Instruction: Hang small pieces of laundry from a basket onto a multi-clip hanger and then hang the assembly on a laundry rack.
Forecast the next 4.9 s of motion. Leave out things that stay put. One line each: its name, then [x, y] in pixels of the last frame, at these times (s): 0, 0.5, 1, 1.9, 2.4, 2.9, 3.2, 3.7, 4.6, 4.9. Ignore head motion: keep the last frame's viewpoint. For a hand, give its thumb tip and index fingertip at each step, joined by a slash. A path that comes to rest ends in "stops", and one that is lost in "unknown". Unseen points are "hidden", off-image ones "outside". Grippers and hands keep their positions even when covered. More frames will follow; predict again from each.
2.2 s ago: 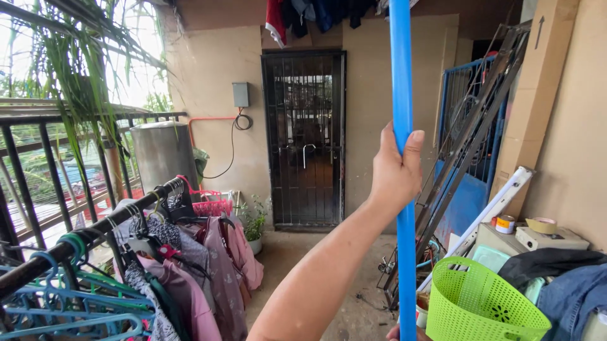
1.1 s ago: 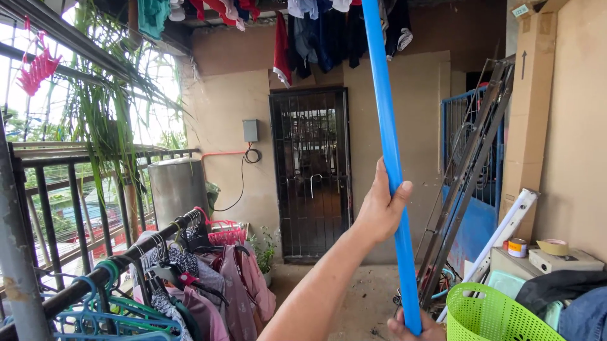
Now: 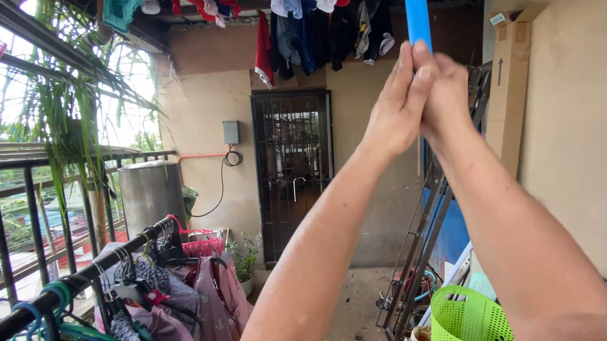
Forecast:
long blue pole: [417, 21] hidden hidden [363, 286] [373, 306] [381, 325] [386, 335] [355, 267] [303, 231] [311, 233]
pink multi-clip hanger with small laundry: [203, 248] [203, 248] [203, 248] [203, 248] [203, 248] [203, 248] [203, 248] [203, 248] [204, 269] [207, 262]
left hand: [427, 73]/[402, 43] [442, 35]/outside [429, 41]/[407, 7] [357, 169]/[348, 165] [307, 283]/[289, 259] outside [266, 330]/[260, 315] [239, 249]/[234, 249] [178, 234]/[173, 240] [178, 225]/[171, 233]
right hand: [422, 44]/[409, 60] outside/[428, 2] outside/[418, 9] [342, 209]/[344, 205] unknown

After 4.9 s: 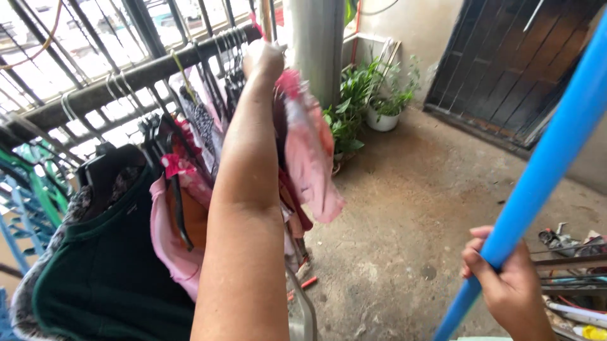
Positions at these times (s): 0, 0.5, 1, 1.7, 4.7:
long blue pole: [531, 185] [504, 196] [520, 251] outside hidden
pink multi-clip hanger with small laundry: [305, 123] [313, 114] [390, 90] outside hidden
left hand: [279, 42]/[269, 52] [305, 40]/[299, 41] outside outside unknown
right hand: [468, 257]/[477, 236] [490, 314]/[474, 299] outside outside unknown

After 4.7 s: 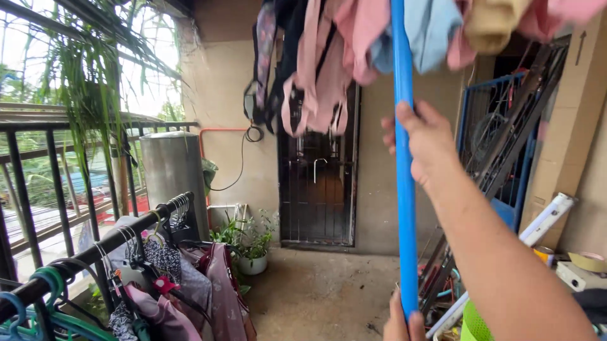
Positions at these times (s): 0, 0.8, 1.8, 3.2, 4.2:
long blue pole: [405, 156] [438, 191] [441, 160] outside outside
right hand: [403, 113]/[402, 109] [411, 333]/[418, 331] [426, 318]/[415, 287] outside outside

